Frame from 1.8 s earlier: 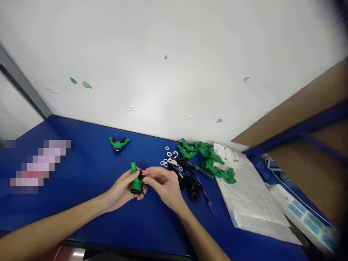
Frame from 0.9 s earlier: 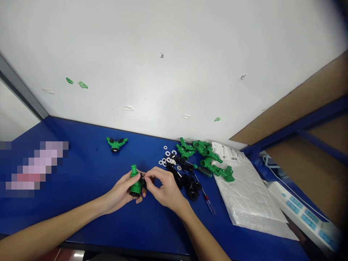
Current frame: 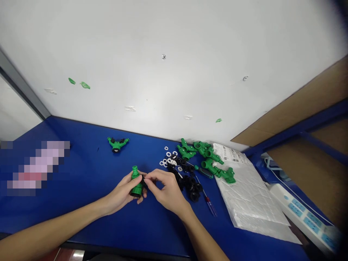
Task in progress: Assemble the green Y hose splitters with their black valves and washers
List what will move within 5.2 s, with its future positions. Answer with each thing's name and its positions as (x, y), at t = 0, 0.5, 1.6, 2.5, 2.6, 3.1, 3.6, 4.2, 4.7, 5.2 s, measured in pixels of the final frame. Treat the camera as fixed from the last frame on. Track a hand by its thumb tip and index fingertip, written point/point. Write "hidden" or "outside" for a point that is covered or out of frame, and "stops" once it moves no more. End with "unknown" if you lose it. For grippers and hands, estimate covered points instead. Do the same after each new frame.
green Y hose splitter with black valves: (137, 184) (137, 184) (137, 184) (135, 180) (136, 180) (132, 174) (133, 174) (134, 175) stops
red-handled screwdriver: (207, 199) (207, 199) (207, 199) (226, 190) (208, 183) (167, 169) (168, 169) (166, 171) (169, 170) (169, 174)
left hand: (144, 174)/(146, 178) (145, 174)/(146, 178) (144, 174)/(146, 179) (141, 170)/(144, 175) (141, 170)/(144, 174) (138, 164)/(141, 167) (138, 165)/(142, 169) (141, 166)/(143, 170) (140, 166)/(143, 169) (141, 168)/(144, 172)
right hand: (146, 179)/(144, 184) (145, 178)/(144, 186) (147, 180)/(144, 185) (230, 194)/(229, 193) (219, 190)/(214, 184) (176, 170)/(172, 168) (176, 171)/(172, 169) (175, 172)/(170, 170) (177, 171)/(172, 170) (176, 169)/(174, 179)

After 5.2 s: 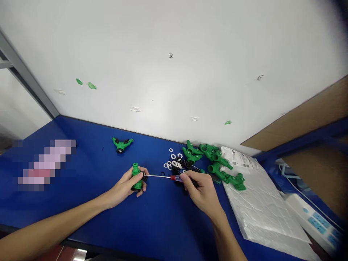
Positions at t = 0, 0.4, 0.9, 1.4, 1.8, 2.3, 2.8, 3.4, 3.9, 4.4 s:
right hand: (180, 173)/(178, 184) (175, 176)/(174, 180) (172, 178)/(170, 174) (173, 178)/(173, 177) (174, 174)/(173, 181) (173, 176)/(171, 178) (171, 177)/(170, 178) (171, 179)/(170, 174) (169, 179)/(169, 180) (173, 174)/(171, 182)

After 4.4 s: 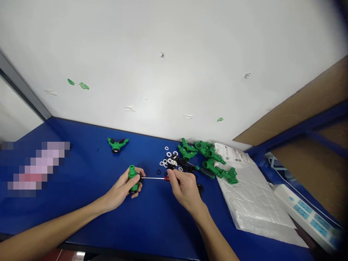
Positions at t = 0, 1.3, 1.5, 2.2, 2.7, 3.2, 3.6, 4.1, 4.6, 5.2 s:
green Y hose splitter with black valves: (134, 181) (134, 178) (133, 179) (134, 181) (137, 185) (138, 185) (140, 186) stops
red-handled screwdriver: (167, 178) (166, 176) (164, 178) (167, 183) (210, 186) (212, 190) stops
black rubber O-ring: (159, 172) (159, 172) (159, 172) (159, 172) (159, 172) (156, 171) (147, 172) (145, 172) stops
left hand: (141, 172)/(145, 175) (140, 169)/(144, 172) (140, 170)/(142, 172) (140, 174)/(144, 177) (142, 175)/(148, 177) (142, 173)/(145, 176) (145, 177)/(148, 180) (146, 181)/(149, 185) stops
right hand: (169, 171)/(166, 179) (167, 178)/(166, 176) (165, 178)/(165, 181) (165, 181)/(172, 197) (209, 182)/(210, 181) (159, 169)/(158, 172) (153, 173)/(148, 175) (151, 174)/(145, 175) (148, 176)/(146, 178) (148, 181)/(144, 180)

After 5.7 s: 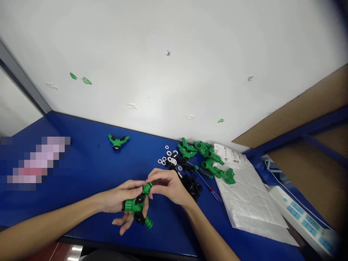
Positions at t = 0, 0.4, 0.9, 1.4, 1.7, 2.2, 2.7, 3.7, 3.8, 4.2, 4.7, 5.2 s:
green Y hose splitter with black valves: (139, 205) (138, 178) (137, 177) (137, 178) (133, 179) (133, 181) (133, 183) (131, 178) stops
black rubber O-ring: (150, 186) (139, 163) (139, 161) (136, 163) (130, 162) (130, 162) (130, 164) (125, 165) (124, 165) (124, 166) (124, 169) (121, 163)
black rubber O-ring: hidden hidden hidden (155, 172) (150, 174) (149, 180) (148, 183) (149, 177) (150, 179) (150, 180) (150, 182) (147, 175)
left hand: (143, 187)/(152, 196) (140, 170)/(145, 171) (140, 168)/(143, 167) (139, 171)/(141, 170) (139, 173)/(139, 174) (141, 173)/(136, 175) (142, 176)/(135, 178) (143, 184)/(133, 177) (143, 183)/(133, 178) (141, 184)/(132, 179) (142, 186)/(132, 181) (138, 173)/(131, 173)
right hand: (151, 193)/(147, 186) (176, 167)/(175, 165) (166, 172)/(164, 174) (156, 172)/(157, 172) (150, 176)/(152, 175) (149, 186)/(149, 179) (148, 186)/(149, 186) (150, 181)/(148, 177) (149, 184)/(149, 176) (148, 186)/(152, 183) (150, 184)/(154, 187) (146, 178)/(148, 174)

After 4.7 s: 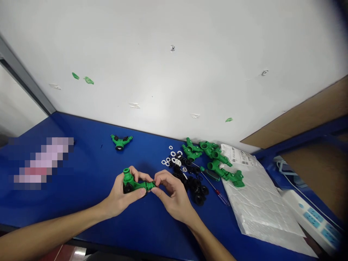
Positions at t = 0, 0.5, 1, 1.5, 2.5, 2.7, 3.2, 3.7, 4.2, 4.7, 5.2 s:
green Y hose splitter with black valves: (134, 184) (133, 182) (136, 180) (139, 176) (115, 147) stops
green Y hose splitter body: (191, 149) (191, 149) (191, 149) (191, 149) (191, 149) (191, 149) (191, 149) (191, 150) (143, 167) stops
black rubber O-ring: (127, 172) (124, 165) (129, 163) (129, 167) hidden hidden hidden hidden hidden hidden hidden
black rubber O-ring: (154, 184) (150, 177) (152, 178) (156, 172) hidden hidden hidden hidden hidden hidden hidden
left hand: (145, 189)/(135, 184) (141, 175)/(134, 174) (145, 170)/(139, 172) (144, 179)/(143, 177) (127, 152)/(121, 152) (148, 164)/(144, 167) (186, 153)/(188, 150) (189, 154)/(190, 150) (145, 179)/(144, 151) (146, 180)/(149, 161) (146, 177)/(149, 164)
right hand: (153, 187)/(158, 190) (150, 181)/(151, 176) (150, 181)/(150, 183) (156, 173)/(152, 181) (182, 177)/(181, 172) (172, 177)/(170, 178) (169, 178)/(166, 176) (171, 178)/(170, 177) (167, 179)/(167, 175) (180, 157)/(179, 154) (168, 172)/(166, 165)

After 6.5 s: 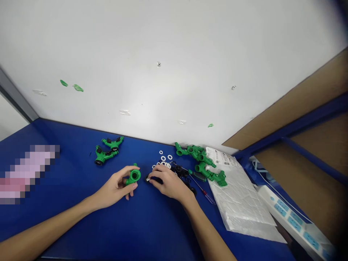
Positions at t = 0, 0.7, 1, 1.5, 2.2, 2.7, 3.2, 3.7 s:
green Y hose splitter body: (134, 175) (134, 175) (134, 176) (134, 176) (136, 182) stops
wide white washer: hidden hidden hidden (164, 166) (140, 182) (139, 185) (140, 186) (137, 185)
left hand: (137, 183)/(140, 170) (137, 183)/(140, 171) (138, 184)/(140, 172) (137, 183)/(141, 171) (139, 191)/(144, 175) (139, 194)/(146, 174) (138, 196)/(147, 179) (138, 194)/(144, 176)
right hand: (150, 181)/(147, 181) (154, 173)/(152, 175) (165, 164)/(163, 163) (164, 167)/(160, 165) (142, 179)/(139, 180) (138, 186)/(143, 182) (137, 184)/(142, 182) (155, 175)/(154, 177)

